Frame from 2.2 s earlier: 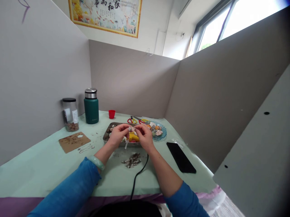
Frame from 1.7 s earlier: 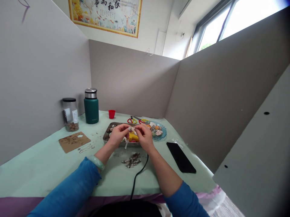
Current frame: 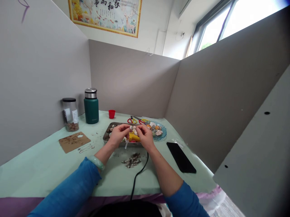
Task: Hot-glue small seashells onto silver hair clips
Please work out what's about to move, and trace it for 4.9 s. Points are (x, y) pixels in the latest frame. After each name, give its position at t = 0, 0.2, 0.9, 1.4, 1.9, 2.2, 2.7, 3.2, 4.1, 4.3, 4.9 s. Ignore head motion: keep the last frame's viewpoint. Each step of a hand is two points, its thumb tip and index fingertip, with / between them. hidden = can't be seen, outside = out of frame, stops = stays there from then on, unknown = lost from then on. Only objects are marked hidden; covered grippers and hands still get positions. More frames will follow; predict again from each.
silver hair clip with white seashell: (132, 127) (132, 127) (132, 127) (132, 127) (132, 127) (132, 127) (132, 127) (132, 127) (153, 127) (152, 127) (150, 128)
right hand: (137, 128)/(135, 130) (137, 128)/(135, 130) (136, 129)/(135, 131) (135, 129)/(135, 133) (135, 129)/(135, 132) (136, 129)/(135, 132) (135, 129)/(134, 131) (135, 129)/(135, 130) (155, 129)/(154, 130) (152, 129)/(152, 131) (151, 129)/(151, 130)

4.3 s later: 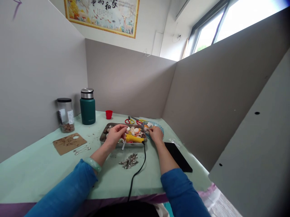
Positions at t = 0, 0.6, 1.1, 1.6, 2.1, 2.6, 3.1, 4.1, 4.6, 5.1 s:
yellow hot glue gun: (133, 139) (133, 139) (133, 139) (132, 138) (140, 118) (149, 118) (146, 121) (139, 125) (135, 133) (132, 137)
left hand: (129, 128)/(128, 128) (128, 127)/(127, 127) (119, 121)/(118, 120) (115, 120)/(114, 120) (118, 125)/(119, 125) (126, 134)/(127, 134) (123, 129)/(122, 131) (122, 131)/(122, 129) (125, 126)/(121, 128) (125, 122)/(122, 126)
right hand: (150, 129)/(149, 131) (149, 130)/(148, 130) (150, 128)/(149, 128) (134, 139)/(137, 138) (142, 123)/(140, 128) (143, 121)/(146, 128) (140, 124)/(142, 128) (136, 129)/(137, 131) (133, 139)/(135, 130) (133, 137)/(135, 136)

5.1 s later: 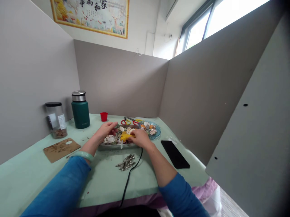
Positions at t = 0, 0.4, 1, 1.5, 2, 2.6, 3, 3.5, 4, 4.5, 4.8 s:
yellow hot glue gun: (127, 137) (126, 138) (121, 139) stops
silver hair clip: hidden hidden hidden hidden (113, 169) (110, 162) (105, 165) (104, 160) (123, 126) (124, 129) (122, 130)
left hand: (120, 123)/(117, 127) (116, 122)/(115, 122) (117, 123)/(117, 122) (117, 126)/(116, 122) (116, 124)/(116, 119) (116, 125)/(116, 121) (114, 121)/(115, 120) (114, 120)/(113, 118) (116, 123)/(119, 123) (122, 125)/(123, 128) (123, 125)/(122, 127)
right hand: (129, 138)/(131, 136) (130, 138)/(133, 137) (127, 133)/(126, 135) (114, 167)/(116, 168) (117, 167)/(117, 168) (113, 161)/(112, 164) (112, 154)/(111, 157) (107, 158)/(107, 160) (125, 126)/(124, 128) (125, 129)/(124, 131) (124, 130)/(124, 132)

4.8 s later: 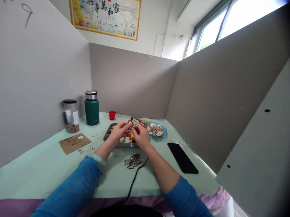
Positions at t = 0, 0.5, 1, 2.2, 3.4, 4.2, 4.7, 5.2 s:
left hand: (132, 124)/(130, 126) (135, 127)/(133, 125) (135, 130)/(134, 122) (133, 127)/(134, 121) (133, 126)/(134, 122) stops

